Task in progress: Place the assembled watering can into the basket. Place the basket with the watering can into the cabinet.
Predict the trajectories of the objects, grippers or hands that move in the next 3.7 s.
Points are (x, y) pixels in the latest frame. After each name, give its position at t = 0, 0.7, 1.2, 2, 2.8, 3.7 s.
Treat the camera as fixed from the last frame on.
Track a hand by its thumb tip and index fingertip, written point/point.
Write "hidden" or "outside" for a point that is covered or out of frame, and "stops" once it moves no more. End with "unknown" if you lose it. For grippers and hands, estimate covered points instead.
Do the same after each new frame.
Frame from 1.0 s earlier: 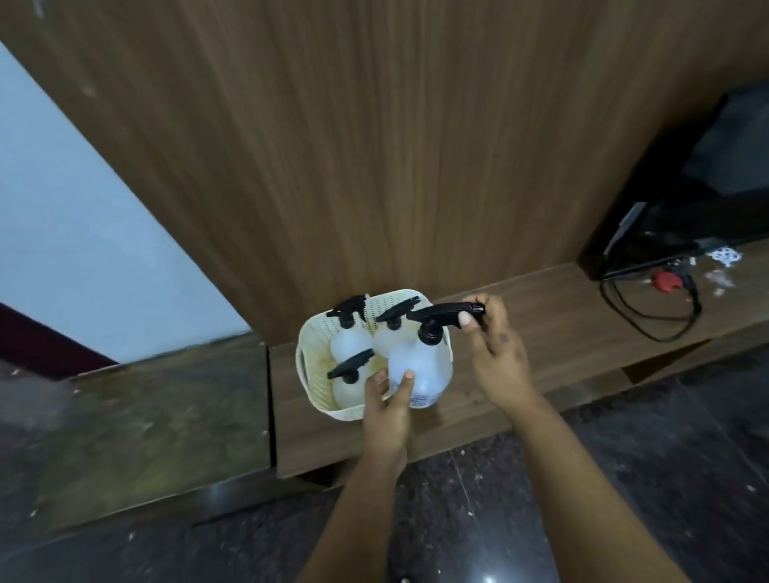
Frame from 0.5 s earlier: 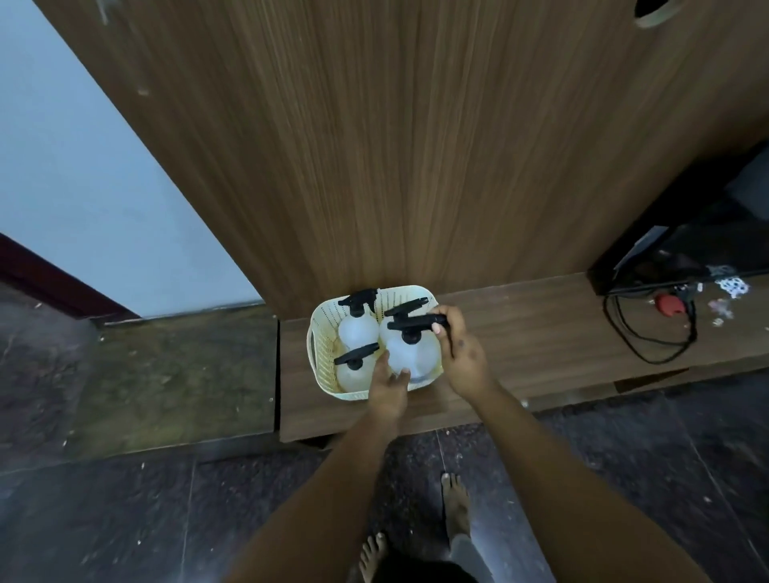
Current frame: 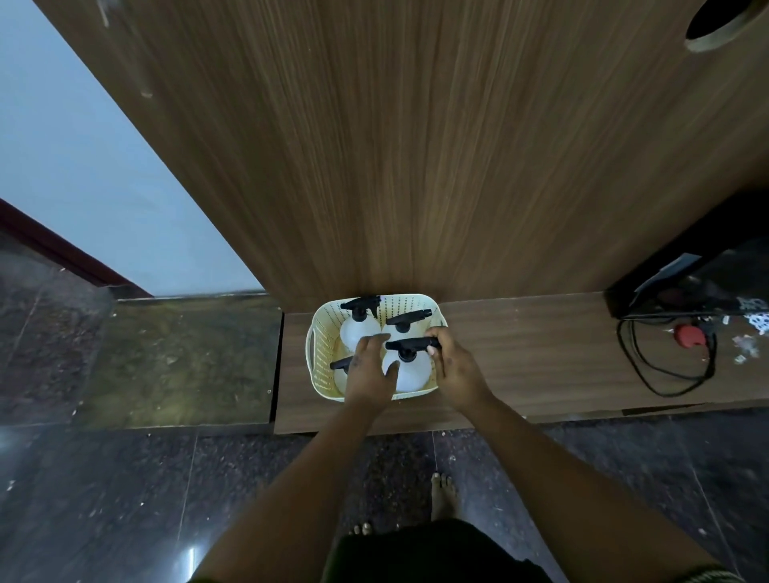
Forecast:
cream plastic basket: (377, 347) (377, 347) (377, 347) (377, 347) (378, 347) (384, 395)
white spray bottle with black nozzle: (408, 364) (408, 370) (404, 368) (404, 368) (399, 371) (405, 429)
white spray bottle with black nozzle: (344, 373) (349, 371) (356, 372) (356, 372) (352, 375) (350, 425)
white spray bottle with black nozzle: (359, 326) (359, 326) (370, 327) (362, 332) (356, 334) (363, 370)
white spray bottle with black nozzle: (404, 327) (404, 327) (403, 325) (394, 331) (399, 331) (412, 371)
left hand: (396, 362)/(387, 337) (385, 362)/(387, 358) (365, 308)/(364, 284) (351, 322)/(350, 297) (313, 363)/(312, 353) (303, 399)/(302, 385)
right hand: (430, 345)/(425, 337) (430, 362)/(424, 358) (431, 310)/(416, 286) (408, 317)/(394, 296) (443, 335)/(441, 332) (461, 396)/(457, 389)

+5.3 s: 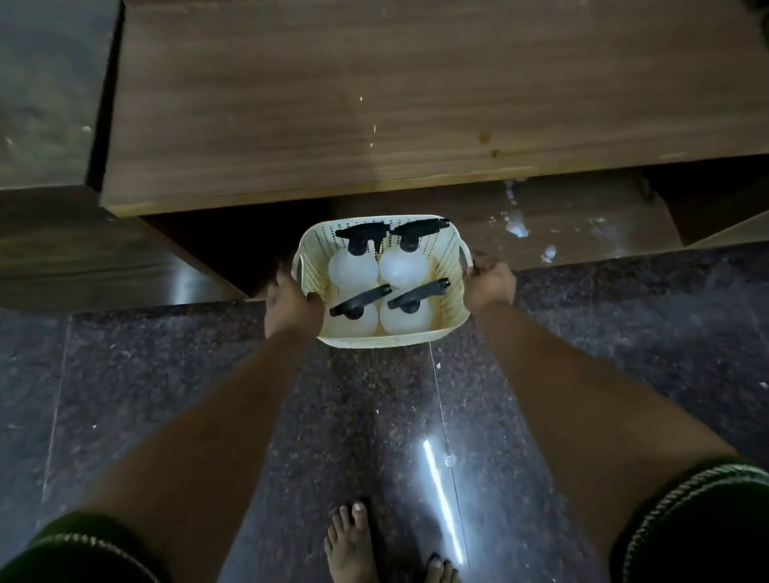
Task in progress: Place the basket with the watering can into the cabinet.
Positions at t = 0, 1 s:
cream plastic basket: (382, 282) (370, 232)
white spray bottle with black nozzle: (407, 308) (386, 223)
white spray bottle with black nozzle: (354, 313) (342, 229)
left hand: (308, 298)/(281, 270) (303, 228)/(278, 209)
right hand: (472, 271)/(469, 268) (450, 209)/(454, 204)

